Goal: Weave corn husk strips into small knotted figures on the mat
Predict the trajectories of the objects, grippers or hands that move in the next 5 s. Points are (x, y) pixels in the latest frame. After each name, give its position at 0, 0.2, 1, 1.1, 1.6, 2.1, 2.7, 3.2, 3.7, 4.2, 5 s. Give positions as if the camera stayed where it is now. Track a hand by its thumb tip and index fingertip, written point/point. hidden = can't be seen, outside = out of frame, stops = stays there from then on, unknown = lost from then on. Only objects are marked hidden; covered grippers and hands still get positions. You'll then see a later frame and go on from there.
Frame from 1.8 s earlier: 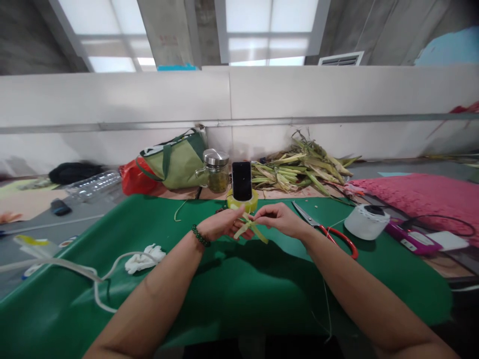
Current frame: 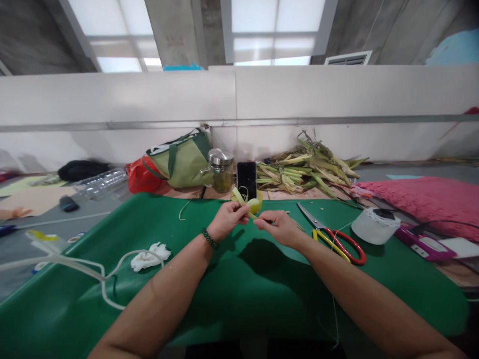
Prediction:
pale green woven corn husk figure: (245, 207) (246, 207) (260, 205) (260, 205) (260, 207) (260, 213) (260, 215) (259, 214) (256, 214) (251, 213) (252, 209)
left hand: (255, 206)/(247, 214) (256, 206)/(247, 213) (253, 212)/(265, 202) (254, 209)/(262, 200) (256, 212)/(260, 205) (260, 216)/(258, 214) (261, 215)/(257, 219) (262, 215)/(261, 215) (264, 219)/(261, 224) (258, 213)/(254, 218) (259, 210)/(252, 210)
right hand: (254, 220)/(263, 232) (255, 220)/(263, 231) (258, 210)/(258, 208) (258, 211)/(258, 212) (260, 214)/(259, 212) (260, 219)/(262, 223) (260, 222)/(264, 226) (259, 222)/(264, 227) (256, 221)/(259, 229) (262, 214)/(265, 222) (253, 222)/(260, 232)

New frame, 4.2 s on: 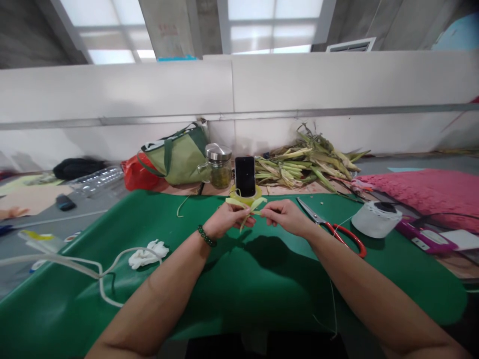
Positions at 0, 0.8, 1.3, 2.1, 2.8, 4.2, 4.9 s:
left hand: (256, 209)/(252, 214) (258, 206)/(250, 206) (255, 204)/(248, 210) (262, 211)/(252, 216) (259, 209)/(255, 209) (257, 207)/(249, 208) (259, 206)/(251, 190)
right hand: (261, 210)/(264, 218) (252, 218)/(258, 228) (252, 221)/(258, 230) (254, 219)/(258, 229) (254, 217)/(253, 225) (249, 219)/(254, 212) (252, 213)/(256, 215)

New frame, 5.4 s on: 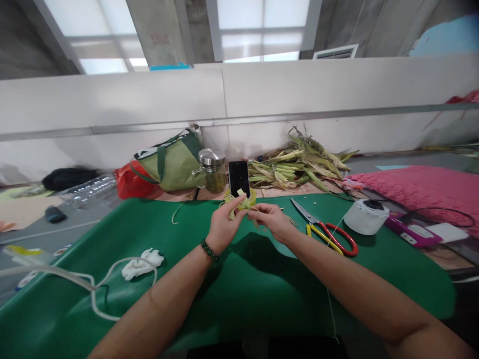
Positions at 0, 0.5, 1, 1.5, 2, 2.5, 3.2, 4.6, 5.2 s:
pale green woven corn husk figure: (244, 204) (246, 203) (246, 204) (244, 210) (245, 213) (249, 217) (245, 213) (248, 218) (251, 214)
left hand: (248, 210)/(247, 197) (250, 208)/(241, 189) (249, 209)/(243, 199) (249, 211)/(249, 217) (253, 218)/(250, 218) (261, 228)/(256, 230) (254, 215)/(248, 220) (242, 203)/(254, 219) (261, 220)/(258, 223)
right hand: (247, 213)/(249, 214) (248, 211)/(249, 212) (246, 212)/(246, 213) (245, 216)/(249, 219) (246, 213)/(255, 217) (251, 213)/(259, 220) (253, 214)/(255, 222) (251, 223)/(261, 226) (251, 212)/(256, 217)

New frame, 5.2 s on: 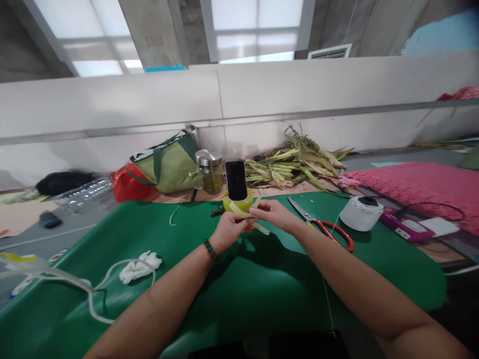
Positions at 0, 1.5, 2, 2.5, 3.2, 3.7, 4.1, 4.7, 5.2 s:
pale green woven corn husk figure: (249, 214) (238, 209) (245, 209) (247, 215) (245, 214) (246, 218) (242, 218) (242, 207) (244, 209)
left hand: (258, 220)/(256, 223) (245, 201)/(247, 209) (253, 212)/(245, 226) (251, 215)/(245, 219) (254, 214)/(251, 219) (253, 220)/(249, 225) (257, 219)/(251, 226) (246, 204)/(253, 202) (253, 215)/(260, 219)
right hand: (249, 212)/(253, 217) (250, 204)/(257, 205) (249, 212)/(255, 219) (254, 213)/(259, 218) (250, 211)/(254, 215) (251, 212)/(254, 216) (247, 213)/(247, 212) (243, 210)/(245, 216) (245, 207)/(249, 211)

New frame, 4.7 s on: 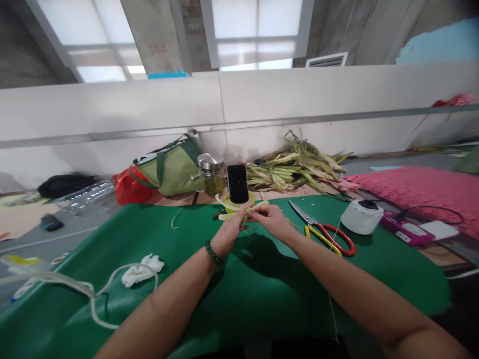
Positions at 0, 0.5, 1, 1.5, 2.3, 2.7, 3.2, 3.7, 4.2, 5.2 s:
pale green woven corn husk figure: (244, 209) (246, 212) (251, 215) (247, 214) (247, 216) (252, 233) (257, 240) (258, 236) (257, 236) (253, 227)
left hand: (248, 207)/(255, 205) (254, 218)/(262, 222) (248, 217)/(256, 218) (258, 214)/(253, 229) (248, 212)/(246, 227) (255, 224)/(248, 233) (261, 240)/(260, 242) (269, 238)/(258, 242) (268, 239)/(259, 243) (254, 215)/(257, 226)
right hand: (245, 213)/(246, 219) (247, 210)/(250, 213) (252, 209)/(257, 214) (245, 215)/(252, 219) (260, 201)/(261, 198) (256, 217)/(246, 215) (258, 224)/(251, 218) (254, 222)/(257, 226) (258, 218)/(258, 221) (255, 224)/(246, 225)

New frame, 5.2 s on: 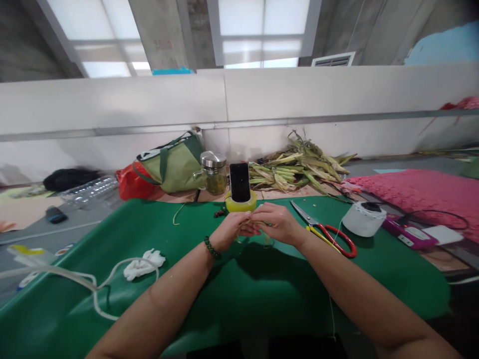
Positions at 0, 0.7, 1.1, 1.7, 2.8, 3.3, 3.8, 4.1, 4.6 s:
pale green woven corn husk figure: (254, 225) (249, 212) (249, 212) (249, 214) (249, 217) (253, 215) (252, 214) stops
left hand: (256, 213)/(259, 224) (249, 207)/(250, 218) (250, 207)/(251, 219) (250, 208)/(254, 216) (259, 217)/(258, 224) (256, 209)/(257, 219) (257, 209)/(254, 221) (253, 207)/(252, 217) (255, 209)/(252, 221)
right hand: (256, 222)/(247, 223) (251, 217)/(255, 220) (252, 218)/(253, 220) (251, 219)/(253, 223) (249, 215)/(253, 219) (254, 214)/(258, 212) (252, 214)/(258, 215) (256, 209)/(260, 212) (251, 218)/(255, 225)

